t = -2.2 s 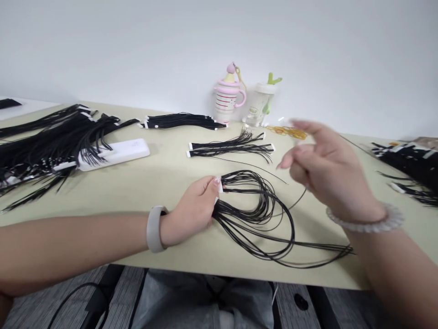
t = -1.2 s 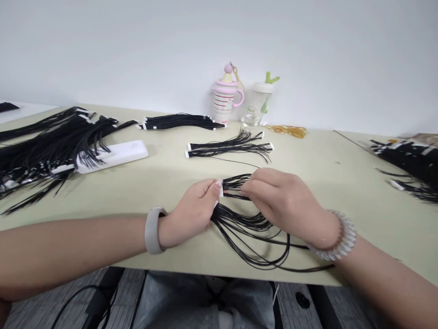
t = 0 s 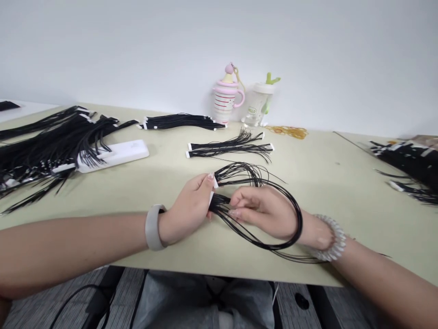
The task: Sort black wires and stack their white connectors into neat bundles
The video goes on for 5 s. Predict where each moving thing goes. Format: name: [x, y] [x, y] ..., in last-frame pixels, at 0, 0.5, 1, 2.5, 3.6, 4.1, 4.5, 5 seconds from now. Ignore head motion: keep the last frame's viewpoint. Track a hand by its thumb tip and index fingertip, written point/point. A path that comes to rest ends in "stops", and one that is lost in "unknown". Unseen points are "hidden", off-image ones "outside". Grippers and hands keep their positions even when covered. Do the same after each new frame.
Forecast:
long black wire bundle with white connectors: [246, 203] [251, 206] [250, 209] [251, 220] [250, 225] [251, 219] [248, 202] [248, 200]
left hand: [218, 173]/[216, 194] [220, 176]/[216, 200] [222, 176]/[214, 198] [225, 182]/[218, 206] [227, 183]/[218, 207] [224, 179]/[217, 201] [215, 172]/[213, 192] [217, 173]/[216, 194]
right hand: [233, 213]/[233, 213] [242, 214]/[239, 209] [311, 147]/[303, 145] [241, 188]/[246, 199] [237, 192]/[244, 205] [243, 198]/[252, 179] [267, 218]/[296, 223] [229, 211]/[246, 233]

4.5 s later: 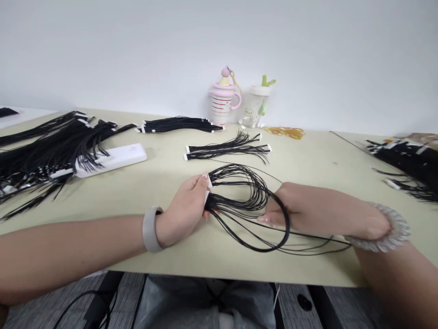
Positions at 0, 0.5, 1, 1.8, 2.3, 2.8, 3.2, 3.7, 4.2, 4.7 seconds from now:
long black wire bundle with white connectors: [245, 203] [245, 201] [245, 201] [248, 212] [248, 217] [246, 218] [246, 224] [250, 198] [245, 204] [246, 204]
left hand: [212, 175]/[211, 194] [214, 176]/[213, 196] [216, 176]/[213, 195] [218, 179]/[214, 201] [220, 181]/[214, 203] [220, 181]/[213, 203] [221, 185]/[212, 204] [212, 175]/[212, 194] [215, 176]/[212, 197] [216, 178]/[213, 199]
right hand: [264, 219]/[293, 224] [227, 213]/[243, 234] [238, 212]/[242, 221] [266, 165]/[262, 162] [245, 186]/[247, 192] [243, 191]/[241, 197] [234, 197]/[234, 201] [265, 188]/[293, 194] [237, 217]/[248, 232] [241, 216]/[244, 224]

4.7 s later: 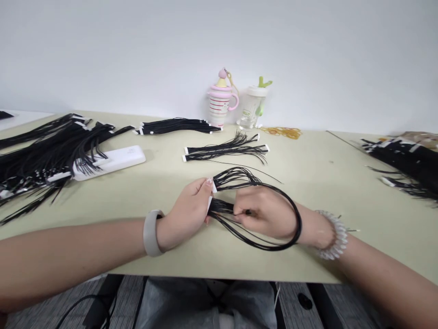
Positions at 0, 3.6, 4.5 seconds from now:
left hand: [215, 179]/[213, 200] [206, 176]/[210, 191] [216, 179]/[215, 200]
right hand: [241, 216]/[244, 224] [279, 195]/[284, 206] [234, 215]/[238, 226]

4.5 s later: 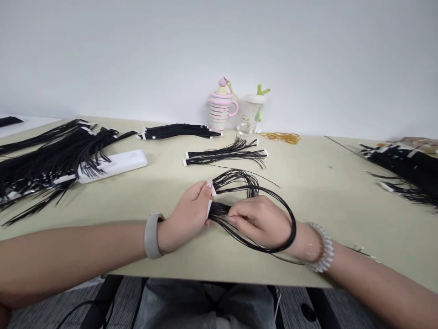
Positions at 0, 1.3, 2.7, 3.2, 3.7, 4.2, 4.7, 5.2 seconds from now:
left hand: [215, 183]/[213, 203] [209, 180]/[210, 197] [210, 180]/[211, 197] [211, 180]/[210, 197] [214, 180]/[214, 195] stops
right hand: [232, 218]/[236, 229] [260, 215]/[265, 210] [284, 161]/[282, 164] [299, 153]/[297, 158] [314, 147]/[313, 149] [321, 136]/[323, 148] [336, 134]/[334, 140] [286, 158]/[286, 163]

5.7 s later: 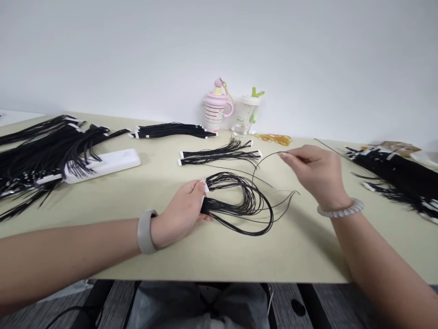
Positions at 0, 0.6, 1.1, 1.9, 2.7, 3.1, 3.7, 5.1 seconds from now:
long black wire bundle with white connectors: [238, 205] [238, 200] [236, 195] [237, 189] [245, 206] [246, 219] [243, 229] [244, 238]
left hand: [209, 181]/[208, 195] [208, 179]/[208, 194] [202, 179]/[205, 193] [202, 178]/[205, 189] [210, 182]/[206, 200] [213, 187]/[208, 207] [217, 191]/[211, 210] [220, 191]/[212, 212]
right hand: [281, 157]/[282, 160] [332, 141]/[319, 135] [268, 210]/[265, 206] [318, 149]/[318, 134] [338, 141]/[351, 136] [253, 191]/[253, 197] [237, 202]/[230, 208] [234, 214]/[239, 216]

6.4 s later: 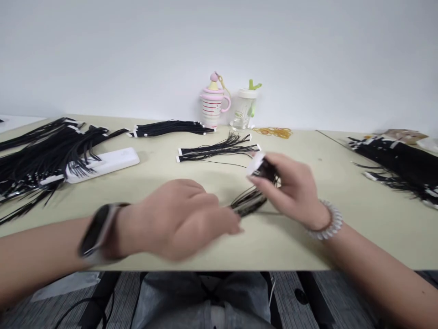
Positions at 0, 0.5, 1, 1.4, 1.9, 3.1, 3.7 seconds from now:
long black wire bundle with white connectors: [255, 194] [256, 214] [265, 191] [246, 231] [240, 221] [242, 198] [237, 191]
right hand: [253, 180]/[247, 159] [268, 177]/[265, 152] [263, 175]/[261, 146] [229, 194]/[225, 180] [242, 191]/[231, 194] [257, 206]/[285, 208] [227, 201]/[230, 217]

